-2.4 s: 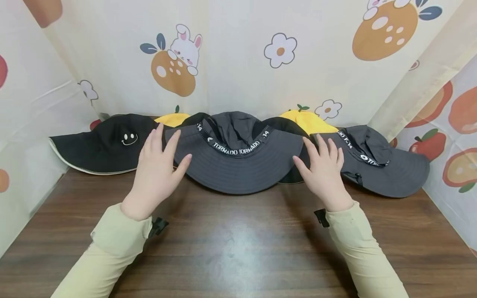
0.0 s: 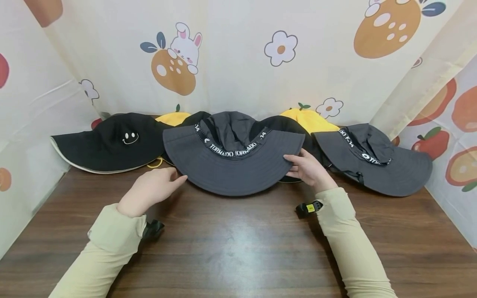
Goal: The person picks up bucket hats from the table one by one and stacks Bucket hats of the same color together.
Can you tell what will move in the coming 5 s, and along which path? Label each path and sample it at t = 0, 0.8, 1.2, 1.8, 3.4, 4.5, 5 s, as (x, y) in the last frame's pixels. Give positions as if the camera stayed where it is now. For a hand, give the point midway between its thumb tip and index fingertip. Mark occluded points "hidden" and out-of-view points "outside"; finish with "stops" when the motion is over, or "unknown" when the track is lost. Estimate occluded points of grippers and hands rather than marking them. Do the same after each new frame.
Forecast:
gray wide-brim hat with lettered band: (232, 152) (229, 156) (226, 153) (219, 159) (191, 202) (145, 223) (144, 223)
left hand: (177, 183) (158, 160) (140, 139) (159, 160) (136, 179) unknown
right hand: (288, 151) (287, 148) (293, 143) (291, 147) (262, 184) (220, 206) (224, 205)

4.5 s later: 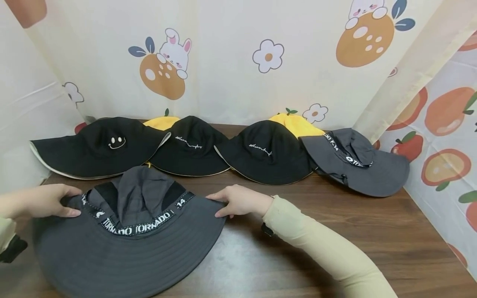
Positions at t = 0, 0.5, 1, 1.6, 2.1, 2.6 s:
right hand: (209, 209) (213, 209) (216, 207) (243, 192) (263, 188) (307, 162)

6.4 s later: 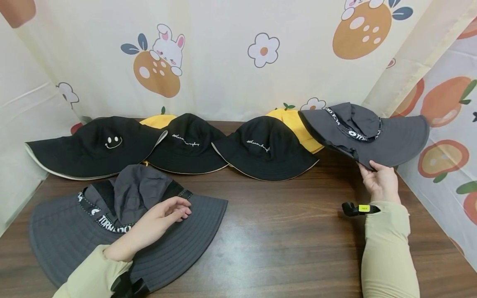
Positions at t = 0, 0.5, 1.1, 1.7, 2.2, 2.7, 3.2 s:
gray wide-brim hat with chin cord: hidden hidden (285, 112) (217, 134) (209, 140) (194, 140) (187, 153)

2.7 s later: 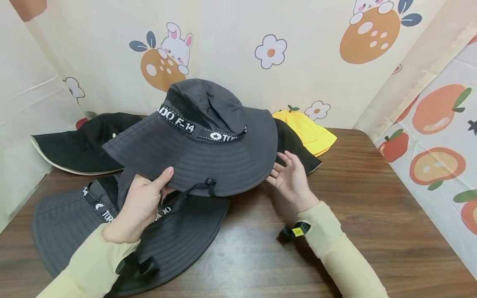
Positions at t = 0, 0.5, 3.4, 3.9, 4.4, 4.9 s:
gray wide-brim hat with chin cord: (200, 139) (193, 151) (127, 220) stops
left hand: (172, 161) (162, 178) unknown
right hand: (281, 150) (290, 144) (220, 195) (222, 197) (238, 195) (266, 184)

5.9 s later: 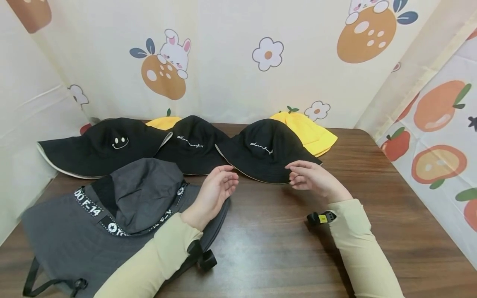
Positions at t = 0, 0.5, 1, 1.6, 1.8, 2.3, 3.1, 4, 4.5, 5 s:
black bucket hat with white script: (268, 150) (268, 150) (268, 150) (267, 151) (268, 150) (275, 144) (293, 153) (288, 174) (278, 172) (273, 191)
left hand: (232, 171) (232, 177) (232, 179) (233, 179) (233, 179) (232, 179) (225, 164) (241, 177) (238, 184) (240, 185)
right hand: (290, 171) (315, 154) (320, 154) (310, 160) (312, 159) (319, 147) (334, 142) (342, 156) (323, 162) unknown

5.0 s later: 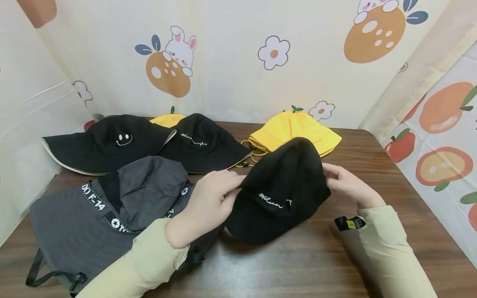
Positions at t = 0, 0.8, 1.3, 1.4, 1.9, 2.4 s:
black bucket hat with white script: (279, 191) (304, 198) (300, 202) (301, 202) (302, 203) (303, 206)
left hand: (246, 184) (273, 187) (268, 190) (268, 188) (267, 190) (266, 192)

